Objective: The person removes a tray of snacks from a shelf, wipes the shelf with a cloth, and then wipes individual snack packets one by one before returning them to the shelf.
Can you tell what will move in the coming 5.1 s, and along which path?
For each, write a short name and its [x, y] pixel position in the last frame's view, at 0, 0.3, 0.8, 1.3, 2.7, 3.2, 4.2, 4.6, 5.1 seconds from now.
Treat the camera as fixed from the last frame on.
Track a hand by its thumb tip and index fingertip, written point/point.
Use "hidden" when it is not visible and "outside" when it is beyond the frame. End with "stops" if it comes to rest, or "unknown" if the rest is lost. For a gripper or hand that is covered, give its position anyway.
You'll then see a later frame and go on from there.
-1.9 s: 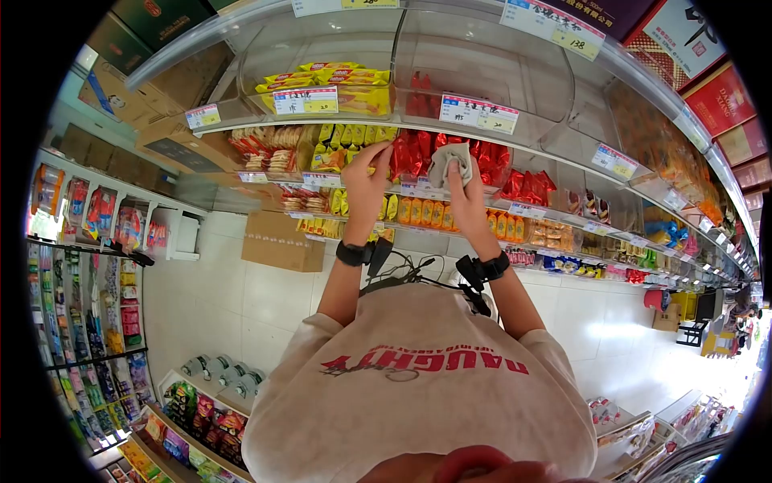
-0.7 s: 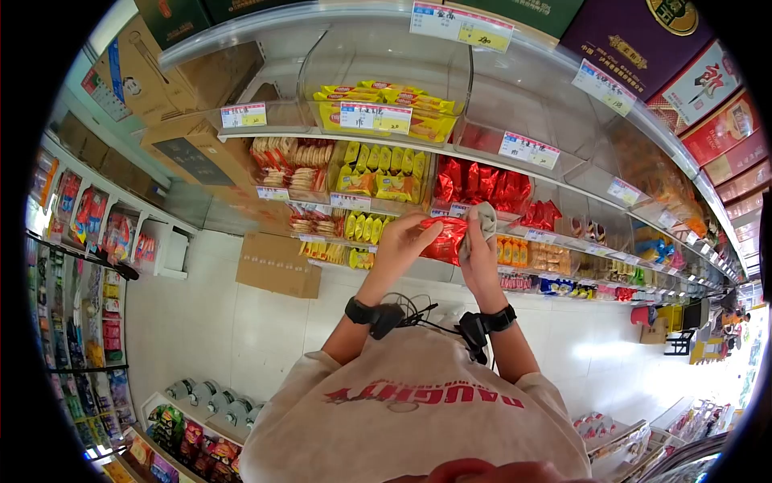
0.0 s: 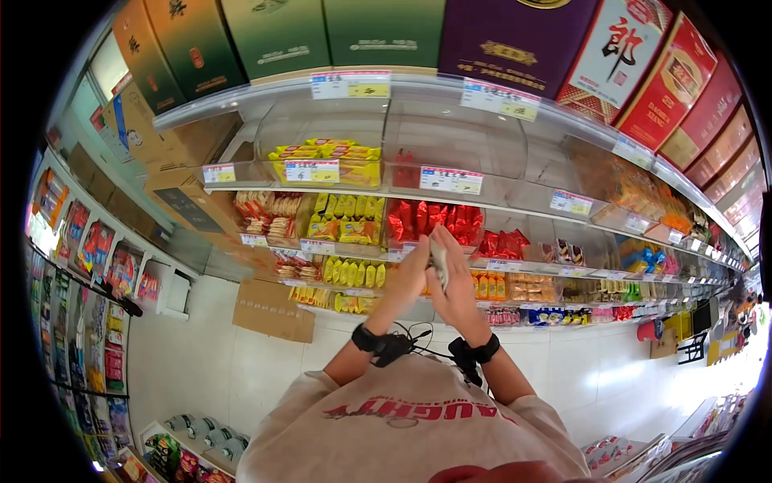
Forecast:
grey cloth: [439, 258] [484, 259] [508, 278] [522, 273] [538, 286] [518, 290] [515, 291] [522, 296] [528, 297]
red snack packet: [428, 261] [458, 255] [476, 257] [489, 270] [504, 286] [506, 270] [494, 282] [497, 293] [505, 302]
left hand: [422, 235]/[439, 255] [456, 247]/[462, 228] [477, 257]/[476, 248] [488, 276]/[486, 253] [503, 288]/[497, 271] [513, 278]/[514, 286] [496, 267]/[491, 268] [503, 279]/[500, 277] [519, 289]/[513, 289]
right hand: [432, 267]/[438, 233] [484, 255]/[471, 251] [489, 276]/[496, 271] [512, 267]/[507, 270] [525, 278]/[519, 284] [513, 285]/[515, 266] [520, 285]/[508, 282] [525, 283]/[516, 282] [528, 287]/[521, 282]

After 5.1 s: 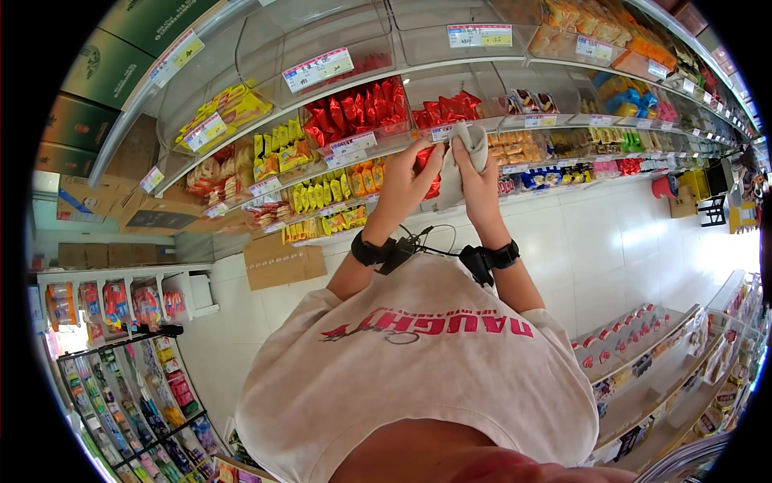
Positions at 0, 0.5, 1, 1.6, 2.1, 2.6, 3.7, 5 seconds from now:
grey cloth: [462, 157] [490, 163] [514, 168] [479, 162] [441, 156] [468, 140] [484, 104] [330, 150]
red snack packet: [428, 170] [451, 151] [478, 145] [444, 153] [388, 159] [443, 136] [453, 99] hidden
left hand: [439, 150]/[436, 152] [440, 129]/[446, 138] [480, 150]/[478, 143] [454, 166]/[448, 148] [383, 159]/[379, 153] [441, 156]/[442, 139] [468, 108]/[471, 104] [308, 145]/[309, 137]
right hand: [454, 145]/[449, 142] [480, 161]/[481, 143] [501, 163]/[496, 157] [479, 148]/[475, 147] [436, 144]/[434, 148] [478, 115]/[470, 117] [485, 109]/[488, 98] [320, 148]/[320, 140]

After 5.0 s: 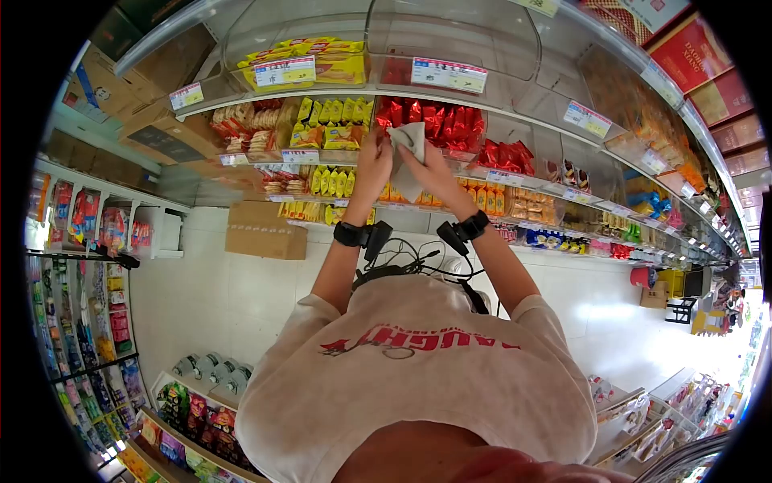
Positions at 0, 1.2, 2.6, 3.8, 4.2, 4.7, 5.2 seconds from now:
grey cloth: [408, 153] [391, 168] [481, 191] [536, 204] [560, 194] [569, 207] [566, 213]
red snack packet: hidden [380, 124] [468, 149] [520, 176] [518, 188] [536, 206] [536, 210]
left hand: [384, 138]/[385, 129] [377, 125]/[377, 133] [453, 165]/[455, 157] [523, 178]/[520, 174] [521, 194]/[517, 178] [539, 211]/[537, 188] [538, 215]/[538, 199]
right hand: [402, 148]/[399, 138] [389, 167]/[393, 145] [478, 178]/[476, 174] [537, 192]/[529, 191] [556, 189]/[550, 182] [565, 197]/[556, 193] [562, 204]/[555, 202]

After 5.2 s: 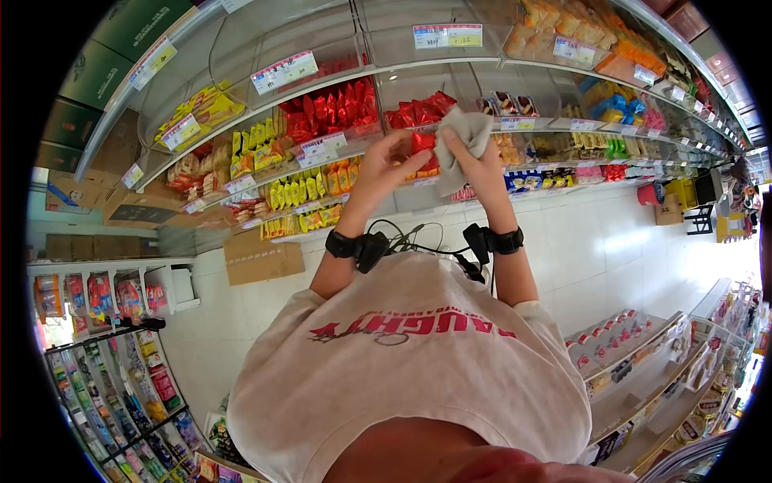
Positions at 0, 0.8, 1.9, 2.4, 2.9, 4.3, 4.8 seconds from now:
grey cloth: [462, 142] [484, 157] [432, 146] [408, 142] [377, 138] [341, 161] [335, 159]
red snack packet: [423, 153] [459, 161] [408, 168] [384, 165] [350, 161] [291, 168] [304, 176]
left hand: [425, 157]/[422, 141] [464, 169]/[454, 154] [413, 143]/[407, 134] [387, 142]/[379, 136] [359, 139]/[351, 133] [279, 176]/[280, 164] [296, 188]/[292, 171]
right hand: [449, 135]/[447, 136] [474, 146]/[470, 144] [708, 293]/[706, 264] [678, 288]/[685, 254] [583, 301]/[609, 259] [345, 147]/[345, 142] [326, 147]/[330, 141]

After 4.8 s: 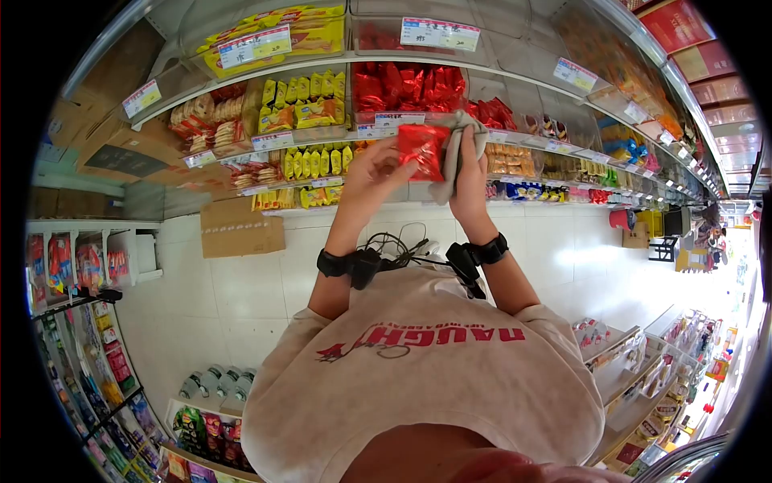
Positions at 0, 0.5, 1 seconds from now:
grey cloth: [460, 145] [450, 158] [496, 149]
red snack packet: [422, 152] [421, 167] [467, 143]
left hand: [411, 163]/[403, 142] [421, 154]/[417, 159] [461, 135]/[460, 136]
right hand: [462, 131]/[452, 124] [441, 148]/[441, 154] [488, 139]/[482, 137]

